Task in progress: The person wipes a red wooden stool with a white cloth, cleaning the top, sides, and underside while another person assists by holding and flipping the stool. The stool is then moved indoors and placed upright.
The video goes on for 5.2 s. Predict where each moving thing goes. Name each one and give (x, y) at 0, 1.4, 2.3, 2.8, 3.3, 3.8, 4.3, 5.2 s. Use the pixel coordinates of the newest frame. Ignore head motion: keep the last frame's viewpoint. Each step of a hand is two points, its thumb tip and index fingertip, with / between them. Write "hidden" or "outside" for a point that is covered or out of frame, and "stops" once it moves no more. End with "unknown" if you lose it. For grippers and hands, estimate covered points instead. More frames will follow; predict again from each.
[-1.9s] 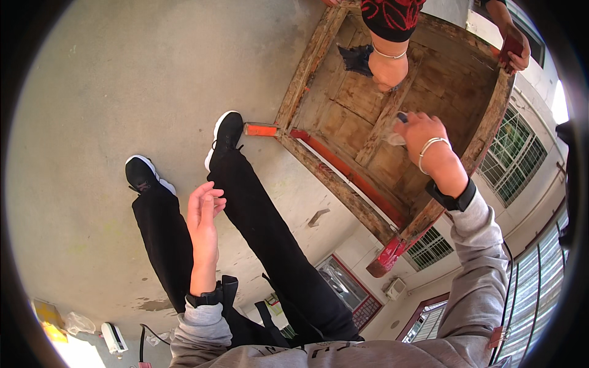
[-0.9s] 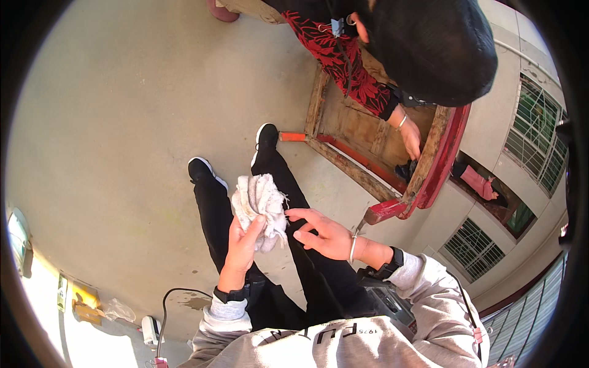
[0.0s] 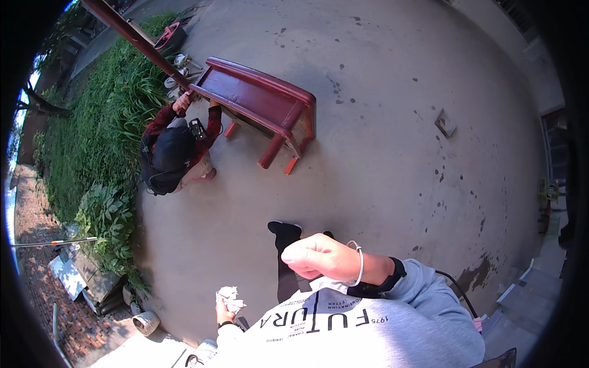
white cloth: (231, 298) (323, 200) (292, 154) (300, 137) (308, 131) (288, 141) (290, 149) (291, 171)
left hand: (218, 294)/(226, 290) (278, 133)/(280, 122) unknown
right hand: (289, 256)/(309, 271) (324, 200)/(324, 192) (299, 159)/(297, 155) (304, 136)/(300, 132) (306, 137)/(310, 134) (293, 140)/(291, 139) (296, 146)/(292, 139) (297, 179)/(295, 174)

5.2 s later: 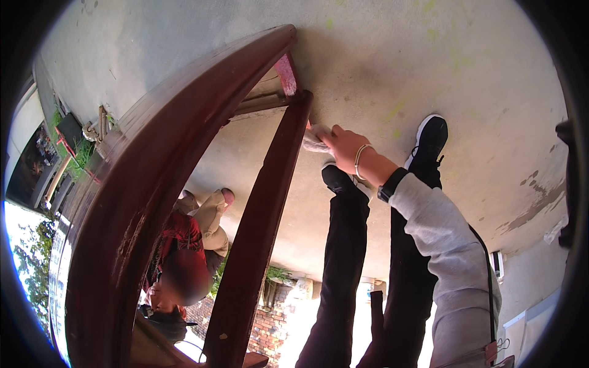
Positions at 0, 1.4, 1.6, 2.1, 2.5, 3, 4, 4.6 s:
white cloth: (316, 139) (220, 284) (224, 291) (230, 278) (234, 351) (300, 316) (200, 361) outside
right hand: (338, 149)/(327, 136) (255, 258)/(225, 259) (257, 266)/(222, 272) (269, 277)/(234, 284) (258, 365)/(241, 362) (318, 323)/(292, 313) outside/(202, 367) outside

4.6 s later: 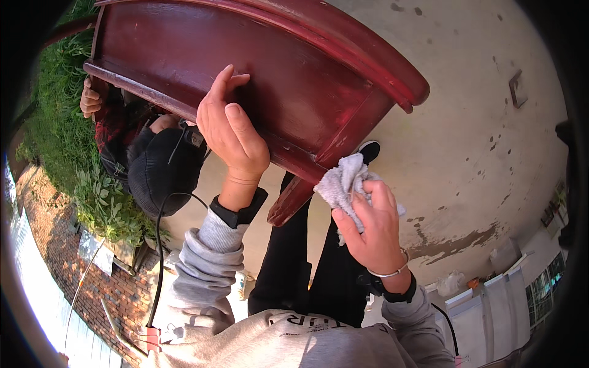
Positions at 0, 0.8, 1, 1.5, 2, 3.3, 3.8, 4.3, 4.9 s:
white cloth: (344, 186) (324, 163) (393, 195) (341, 198) (253, 113) (310, 6) (117, 20) (129, 26) (395, 129)
left hand: (232, 102)/(230, 68) (253, 109)/(250, 81) (273, 110)/(267, 83) (333, 227)/(337, 190) (274, 126)/(260, 106) (290, 35)/outside (117, 28)/(107, 27) (145, 41)/(136, 36) (379, 148)/(381, 132)
right hand: (339, 205)/(348, 187) (325, 193)/(336, 182) (398, 205)/(405, 203) (416, 160)/(410, 143) (419, 54)/(415, 52) (420, 57)/(415, 55) (414, 60)/(410, 59) (410, 57)/(405, 57) (429, 34)/(430, 31)

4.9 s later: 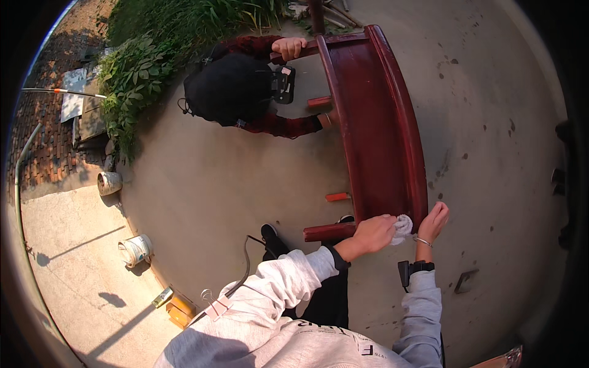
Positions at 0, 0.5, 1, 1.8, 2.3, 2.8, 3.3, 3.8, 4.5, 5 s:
white cloth: (399, 229) (210, 263) (235, 263) (227, 260) (228, 261) (228, 260) (232, 259) (234, 259) (286, 223) (337, 230)
left hand: (388, 232)/(391, 227) (206, 258)/(214, 257) (224, 260)/(234, 254) (220, 255)/(227, 252) (222, 256)/(230, 252) (222, 255)/(229, 253) (226, 255)/(232, 252) (228, 256)/(232, 253) (278, 232)/(283, 225) (319, 225)/(329, 223)
right hand: (438, 204)/(439, 204) (381, 208)/(400, 203) (382, 213)/(401, 204) (382, 212)/(398, 204) (385, 212)/(402, 204) (388, 212)/(406, 204) (378, 212)/(394, 204) (376, 213)/(393, 204) (373, 204)/(385, 199) (386, 200)/(383, 199)

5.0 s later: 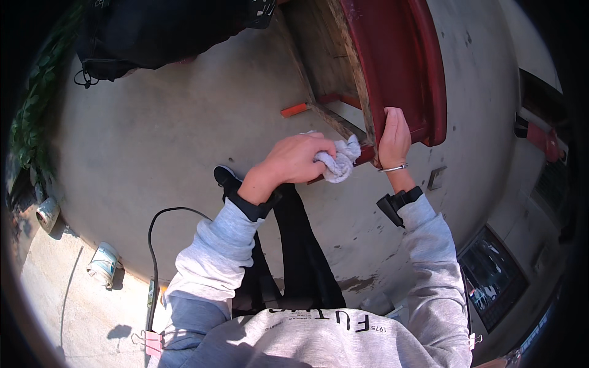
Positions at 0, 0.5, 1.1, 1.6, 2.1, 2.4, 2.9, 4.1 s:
white cloth: (340, 159) (355, 90) (351, 116) (366, 83) (363, 64) outside (376, 138) (234, 193)
left hand: (313, 159)/(324, 152) (354, 119)/(353, 92) (330, 102)/(344, 78) (348, 82)/(364, 58) (364, 52)/(347, 43) outside (385, 149)/(358, 120) (242, 211)/(223, 201)
right hand: (395, 113)/(385, 111) (392, 114)/(386, 112) (389, 116)/(384, 115) (386, 113)/(381, 110) (385, 118)/(380, 116) (388, 118)/(381, 118) (414, 122)/(402, 116) (398, 111)/(398, 113)

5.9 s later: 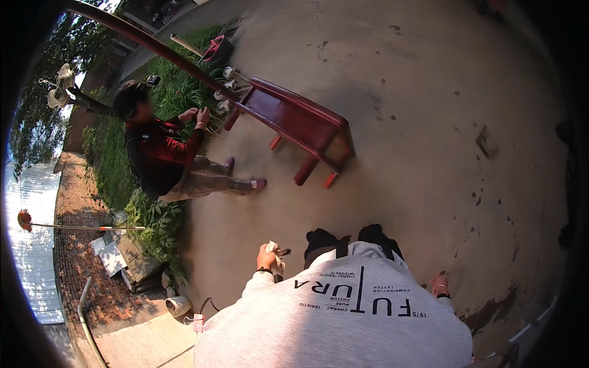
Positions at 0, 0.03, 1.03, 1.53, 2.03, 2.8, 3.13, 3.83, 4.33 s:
white cloth: (276, 254) (280, 253) (328, 174) (358, 162) (378, 142) (424, 122) (437, 146) (462, 193) (446, 206)
red wooden stool: (296, 124) (296, 124) (296, 124) (296, 124) (296, 124) (296, 124) (317, 104) (317, 106) (302, 120)
left hand: (268, 252)/(268, 246) (274, 250)/(273, 244) (330, 164)/(325, 169) (353, 159)/(347, 159) (378, 139)/(371, 144) (383, 118)/(379, 114) (339, 153)/(331, 153) (328, 123)/(328, 128) (316, 135)/(316, 139)
right hand: (432, 271)/(428, 278) (436, 274)/(432, 280) (448, 215)/(445, 223) (459, 151)/(458, 159) (455, 155)/(455, 163) (426, 110)/(417, 113) (436, 133)/(431, 139) (464, 178)/(460, 184) (452, 192)/(448, 198)

